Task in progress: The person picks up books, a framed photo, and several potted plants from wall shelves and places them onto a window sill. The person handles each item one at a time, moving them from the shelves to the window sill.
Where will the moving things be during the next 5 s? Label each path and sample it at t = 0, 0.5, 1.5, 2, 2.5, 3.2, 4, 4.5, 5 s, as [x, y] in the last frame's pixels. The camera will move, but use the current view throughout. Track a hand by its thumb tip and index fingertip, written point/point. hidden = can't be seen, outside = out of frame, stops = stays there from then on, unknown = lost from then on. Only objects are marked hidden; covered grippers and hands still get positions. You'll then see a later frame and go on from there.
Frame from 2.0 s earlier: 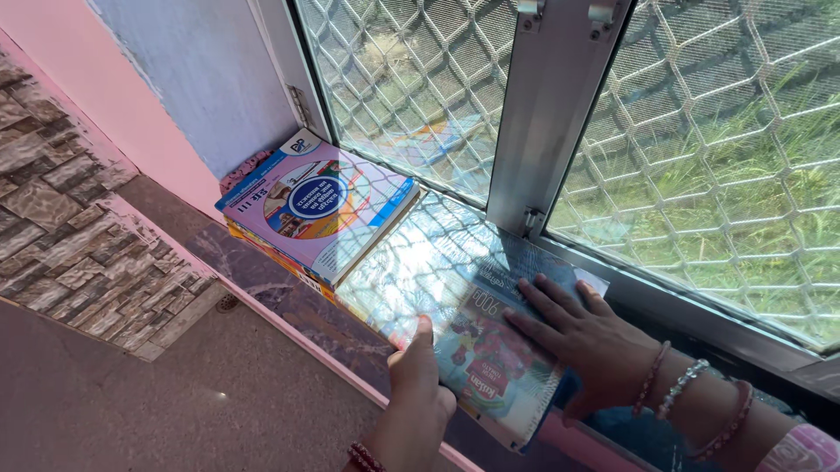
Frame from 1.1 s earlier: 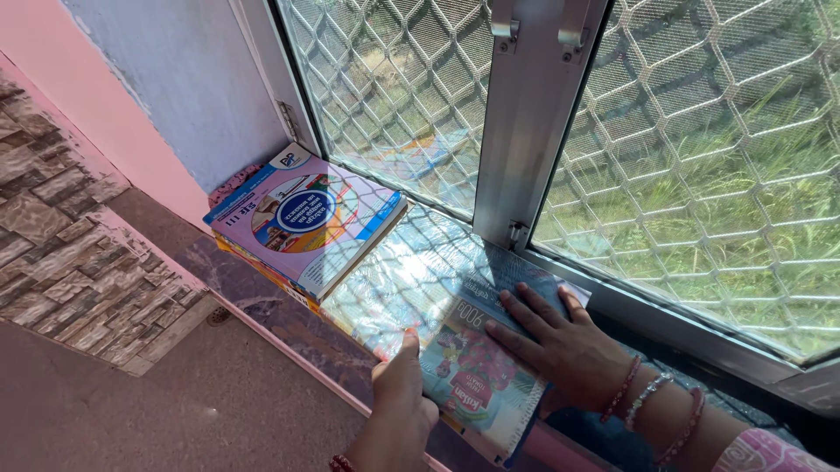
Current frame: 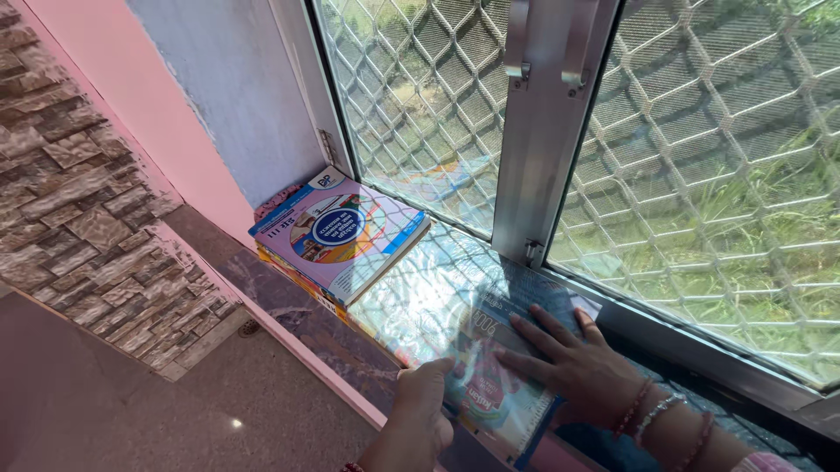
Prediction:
plastic-covered blue and yellow book: [462, 338] [431, 342] [431, 342] hidden hidden hidden hidden hidden hidden
left hand: [451, 355]/[456, 360] [380, 347]/[352, 354] outside outside outside outside outside outside outside
right hand: [554, 433]/[492, 349] [529, 387]/[477, 304] outside outside outside outside outside outside outside

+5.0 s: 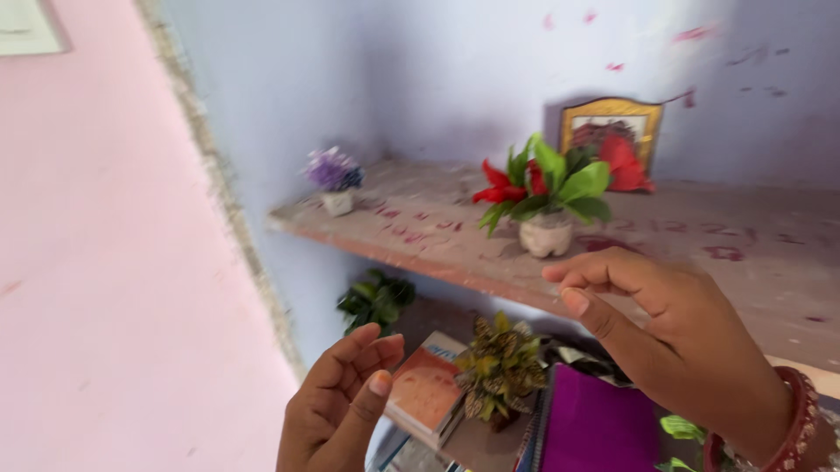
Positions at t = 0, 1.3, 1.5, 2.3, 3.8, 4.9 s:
red flowers in white pot: [549, 199] [544, 199] [542, 206] [503, 269] hidden hidden
left hand: [379, 375]/[375, 332] [462, 296]/[454, 263] [458, 302]/[452, 267] [489, 331]/[440, 274] unknown
right hand: [571, 298]/[565, 290] [514, 235]/[529, 217] [513, 243]/[530, 221] [474, 332]/[477, 302] unknown

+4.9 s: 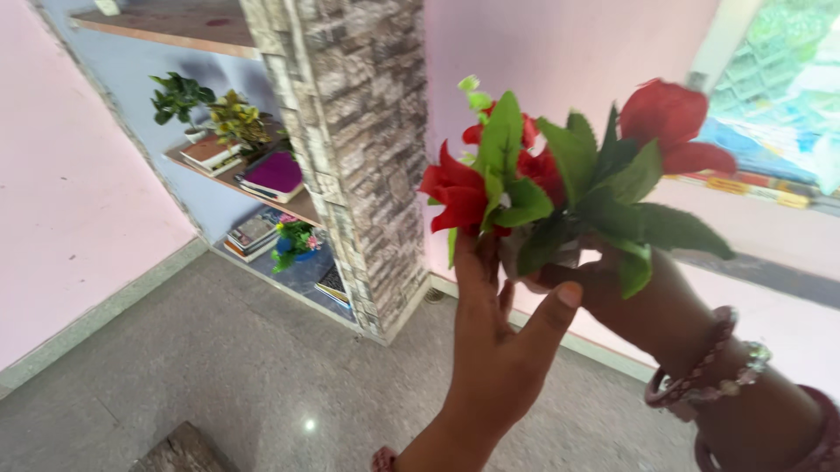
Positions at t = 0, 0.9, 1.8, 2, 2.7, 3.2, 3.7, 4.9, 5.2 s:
red flowers in white pot: [558, 203] [784, 135] [748, 138] [732, 145] [724, 152] [817, 81] [817, 81] hidden hidden
left hand: [576, 291]/[489, 202] [795, 185]/[703, 119] [770, 137]/[681, 131] [777, 136]/[685, 132] [773, 143]/[685, 138] [782, 121]/[695, 114] [677, 109]/[626, 91] [254, 178]/[230, 154] [187, 157]/[174, 141]
right hand: [533, 280]/[526, 252] [758, 195]/[765, 161] [734, 168]/[738, 147] [727, 178]/[729, 156] [723, 186]/[724, 171] [748, 168]/[738, 137] [663, 124]/[631, 104] [251, 88]/[228, 113] [178, 90]/[166, 114]

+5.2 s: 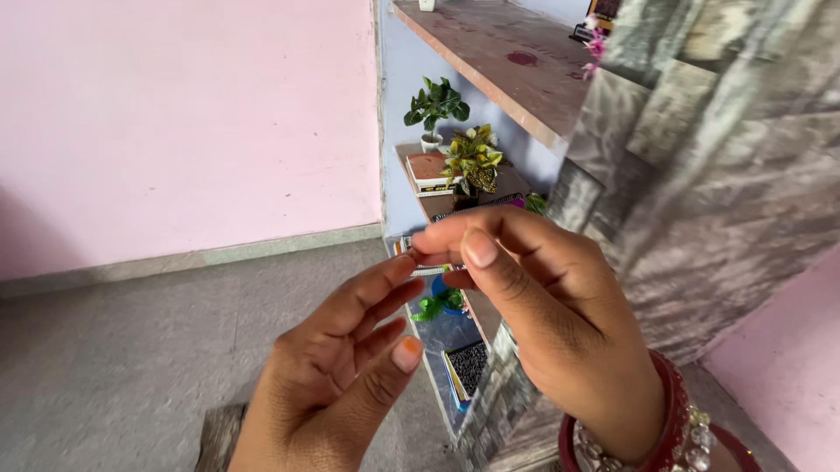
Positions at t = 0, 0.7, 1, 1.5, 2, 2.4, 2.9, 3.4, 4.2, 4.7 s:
gold framed photo plaque: [597, 16] [597, 16] [597, 16] [597, 16] [597, 16] [597, 16] [597, 16] [619, 18] outside outside
left hand: [415, 337]/[409, 263] [359, 134]/[379, 116] [400, 117]/[418, 107] [471, 54]/[489, 39] [490, 19]/[502, 11] [510, 12]/outside outside outside outside outside
right hand: [481, 234]/[428, 241] [409, 108]/[406, 111] [445, 76]/[449, 73] [513, 18]/[529, 10] outside [605, 36]/[646, 33] [659, 51]/[709, 49] [671, 61]/[713, 60] [635, 28]/[641, 39] outside

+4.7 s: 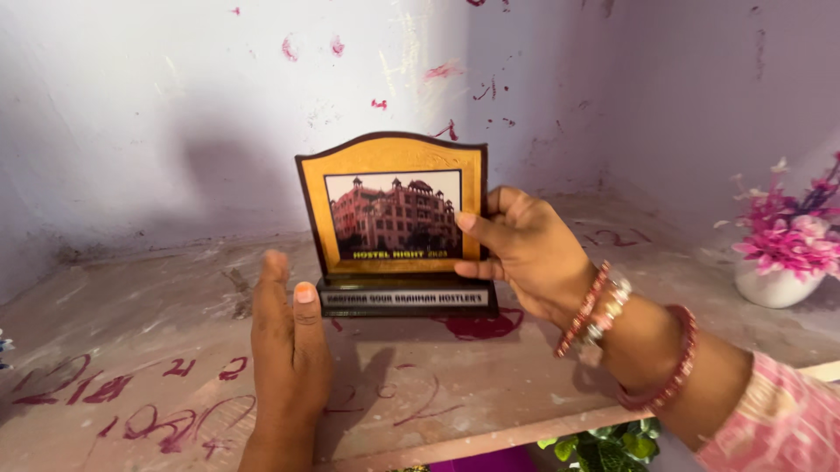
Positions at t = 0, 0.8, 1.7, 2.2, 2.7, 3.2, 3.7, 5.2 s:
gold framed photo plaque: [396, 223] [739, 353] outside hidden outside outside outside outside
left hand: [303, 284]/[272, 247] [606, 438]/[565, 369] unknown
right hand: [463, 215]/[465, 219] [791, 319]/[762, 311] outside unknown

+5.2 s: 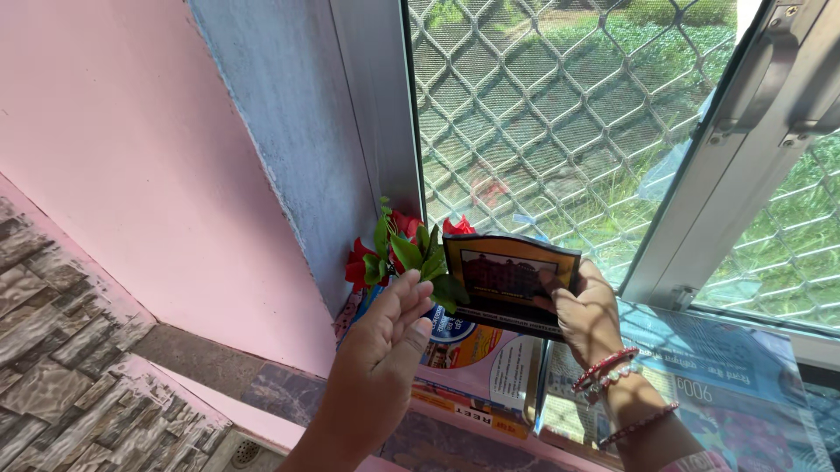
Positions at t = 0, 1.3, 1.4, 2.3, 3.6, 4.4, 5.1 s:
gold framed photo plaque: [509, 282] [427, 283] [427, 283] hidden hidden hidden hidden
left hand: [424, 318]/[413, 272] [294, 358]/[304, 308] [244, 377]/[267, 330] outside outside outside outside
right hand: [548, 282]/[549, 264] [444, 251]/[445, 245] [386, 267]/[386, 259] outside outside outside outside

